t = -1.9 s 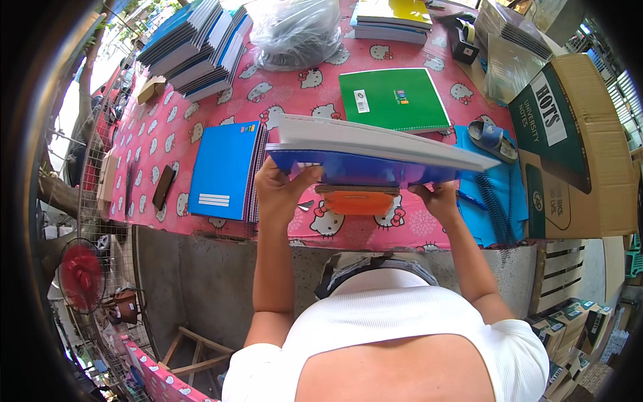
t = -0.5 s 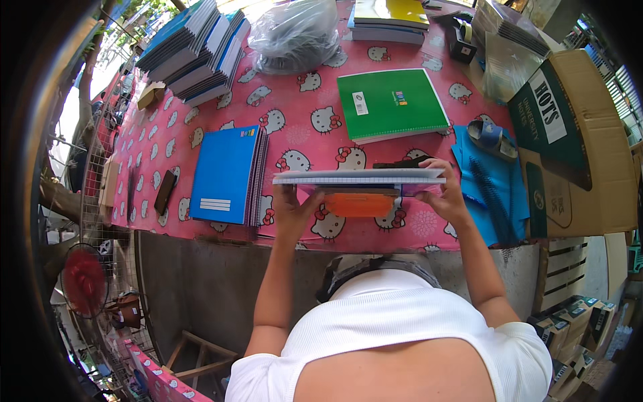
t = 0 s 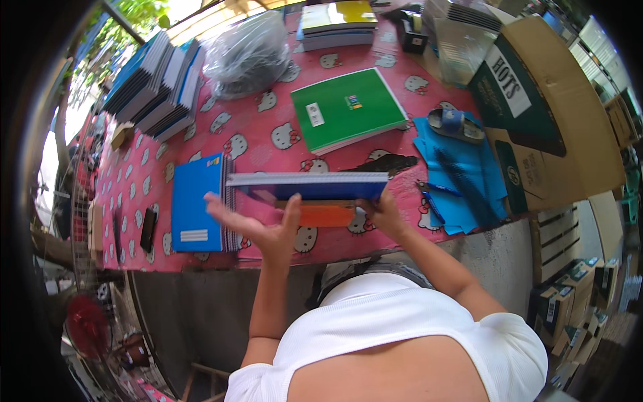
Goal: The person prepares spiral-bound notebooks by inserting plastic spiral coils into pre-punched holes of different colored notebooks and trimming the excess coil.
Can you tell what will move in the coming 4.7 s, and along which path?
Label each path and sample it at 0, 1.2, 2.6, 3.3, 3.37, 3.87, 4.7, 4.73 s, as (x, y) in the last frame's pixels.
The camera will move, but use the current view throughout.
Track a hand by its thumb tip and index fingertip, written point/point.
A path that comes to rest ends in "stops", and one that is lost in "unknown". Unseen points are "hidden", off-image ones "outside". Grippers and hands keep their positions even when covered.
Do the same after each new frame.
dark blue notebook: (307, 186) (303, 193) (299, 197) (300, 202) (303, 198) (299, 198) stops
blue slide sandal: (456, 125) (456, 125) (456, 125) (456, 125) (453, 121) (435, 147) (365, 156) (346, 163)
black spiral coil: hidden (402, 187) (393, 187) (393, 196) (396, 195) (388, 197) (364, 191) (366, 197)
left hand: (291, 192)/(217, 196) (364, 195)/(357, 186) (360, 199)/(353, 187) (355, 205)/(350, 192) (357, 202)/(352, 188) (354, 203)/(342, 193) (317, 195)/(298, 183) (316, 194)/(297, 182)
right hand: (359, 200)/(364, 181) (401, 183)/(396, 167) (382, 193)/(381, 186) (442, 127)/(432, 111) (462, 128)/(457, 112) (415, 156)/(410, 136) (368, 178)/(351, 153) (366, 176)/(349, 152)

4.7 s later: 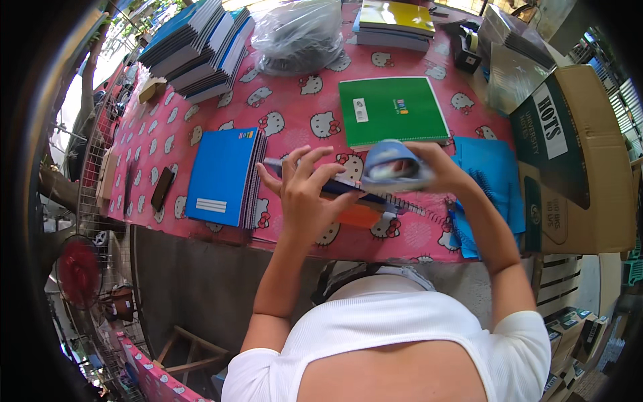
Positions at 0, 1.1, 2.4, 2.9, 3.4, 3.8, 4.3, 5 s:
dark blue notebook: (337, 188) (340, 189) (274, 173) (318, 196) (313, 198) (211, 180) (213, 180) (218, 181)
blue slide sandal: (397, 168) (300, 146) (476, 141) stops
blue-handled cutting pliers: (454, 221) hidden (453, 210) (391, 251) (383, 258) (442, 205) (443, 207) (444, 210)
black spiral coil: (404, 204) (349, 182) (275, 165) (371, 201) (363, 202) (196, 164) (236, 186) (250, 187)
left hand: (355, 191)/(339, 174) (290, 177)/(267, 153) (224, 237)/(205, 233) (359, 239)/(354, 231) (345, 229)/(347, 224) (106, 222)/(115, 219) (257, 145)/(245, 121) (328, 181)/(317, 156)
right hand: (406, 183)/(394, 156) (345, 158)/(329, 139) (450, 217)/(465, 199) (395, 265)/(396, 235) (390, 249)/(377, 250) (443, 209)/(448, 195) (358, 147)/(347, 141) (362, 138)/(348, 134)

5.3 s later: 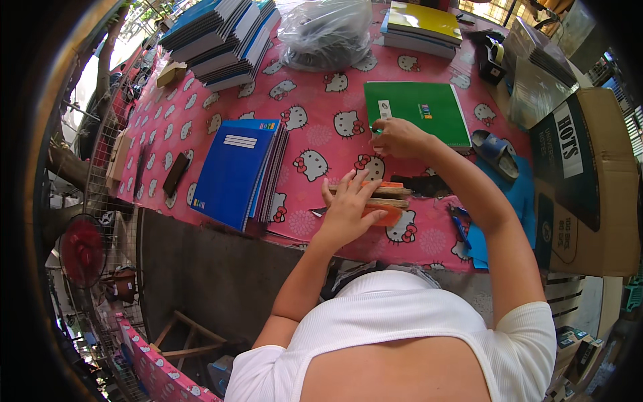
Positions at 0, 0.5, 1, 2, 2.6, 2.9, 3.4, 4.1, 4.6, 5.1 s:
green notebook: (417, 114) (412, 104) (387, 153) (372, 188) stops
black spiral coil: hidden hidden hidden (495, 210) (478, 199) (502, 203) (506, 227) (523, 201) (477, 202) (471, 199)
left hand: (383, 212)/(377, 182) (370, 145)/(360, 122) (327, 172)/(309, 154) (430, 204)/(439, 173) (436, 199)/(434, 186) (437, 196)/(435, 184) (438, 196)/(435, 184) (437, 194)/(432, 184) (437, 196)/(431, 186) (438, 199)/(430, 189)
right hand: (381, 149)/(375, 145) (396, 131)/(380, 112) (433, 191)/(436, 176) (483, 201)/(489, 194) (476, 197)/(479, 183) (509, 172)/(508, 167) (504, 226)/(517, 220) (511, 190)/(514, 183) (467, 200)/(470, 183) (461, 202)/(462, 190)

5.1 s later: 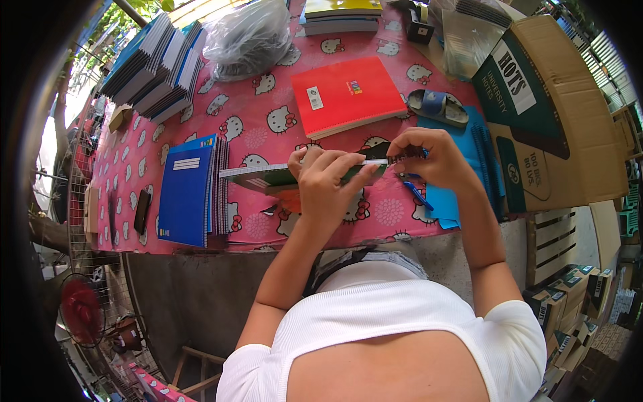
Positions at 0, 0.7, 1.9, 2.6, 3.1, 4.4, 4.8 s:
blue slide sandal: (437, 108) (437, 108) (437, 108) (440, 104) (385, 156) (361, 138) (352, 123)
black spiral coil: (407, 158) (405, 161) (404, 172) (401, 198) (384, 183) (375, 173) (355, 173)
left hand: (370, 167)/(358, 159) (370, 179)/(363, 169) (363, 177)/(357, 165) (366, 197)/(360, 184) (358, 187)/(345, 181) (335, 178)/(317, 163) (308, 177)/(286, 166)
right hand: (399, 164)/(394, 151) (403, 165)/(395, 149) (395, 172)/(390, 161) (450, 112)/(457, 97) (393, 171)/(385, 140) (364, 163)/(344, 135) (351, 157)/(330, 120)

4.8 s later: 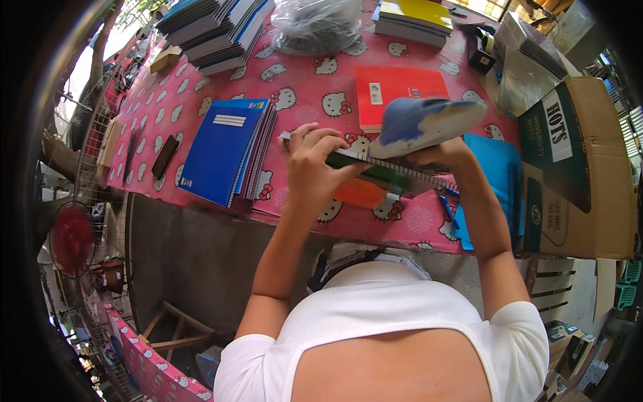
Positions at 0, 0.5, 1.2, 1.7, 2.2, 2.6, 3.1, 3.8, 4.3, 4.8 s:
green notebook: (362, 169) (376, 166) (361, 163) (365, 161) (311, 150) (322, 166) (266, 140) (240, 145) (225, 151) (223, 146)
blue slide sandal: (424, 125) (393, 109) (336, 118) (475, 93) (478, 125) stops
blue-handled cutting pliers: (447, 205) (447, 205) (447, 205) (447, 205) (446, 196) (394, 222) (469, 177) hidden hidden (469, 195)
black spiral coil: (407, 172) (396, 156) (370, 153) (370, 150) (373, 149) (375, 172) (249, 101) (203, 135) (194, 143) (194, 144)
left hand: (362, 164)/(343, 148) (344, 154)/(323, 137) (315, 144)/(290, 124) (303, 129)/(295, 119) (361, 207)/(363, 195) (362, 205)/(361, 197) (191, 147)/(186, 158) (191, 170)/(191, 170) (178, 189)/(190, 178) (165, 186)/(165, 184)
right hand: (410, 156)/(400, 116) (384, 138)/(370, 108) (358, 137)/(340, 116) (476, 110)/(482, 99) (446, 204)/(456, 187) (396, 234)/(397, 204) (463, 181)/(469, 173) (277, 90)/(283, 85) (267, 80)/(269, 97) (357, 121)/(346, 112)

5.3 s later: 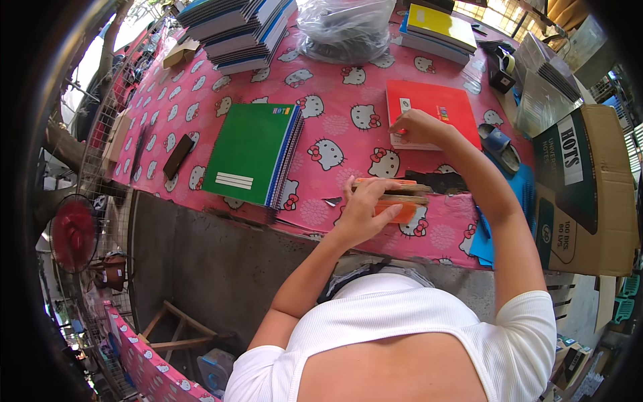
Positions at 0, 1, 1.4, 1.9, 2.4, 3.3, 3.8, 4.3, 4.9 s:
red notebook: (432, 115) (403, 136) (413, 136) (391, 194) (382, 181) (399, 175) (396, 175) (393, 177) (389, 178)
black spiral coil: hidden hidden hidden hidden hidden (529, 202) (486, 204) (479, 205) (476, 202)
left hand: (396, 208)/(394, 186) (368, 138)/(368, 129) (353, 154)/(335, 137) (336, 175)/(321, 153) (336, 185)/(313, 164) (450, 194)/(452, 180) (449, 197)/(447, 186) (450, 197)/(447, 185) (441, 198)/(445, 187)
right hand: (402, 141)/(389, 132) (452, 171)/(475, 130) (460, 201)/(485, 142) (448, 187)/(453, 177) (427, 202)/(431, 187) (522, 202)/(527, 194) (480, 203)/(485, 193) (467, 207)/(468, 199) (462, 204)/(470, 190)

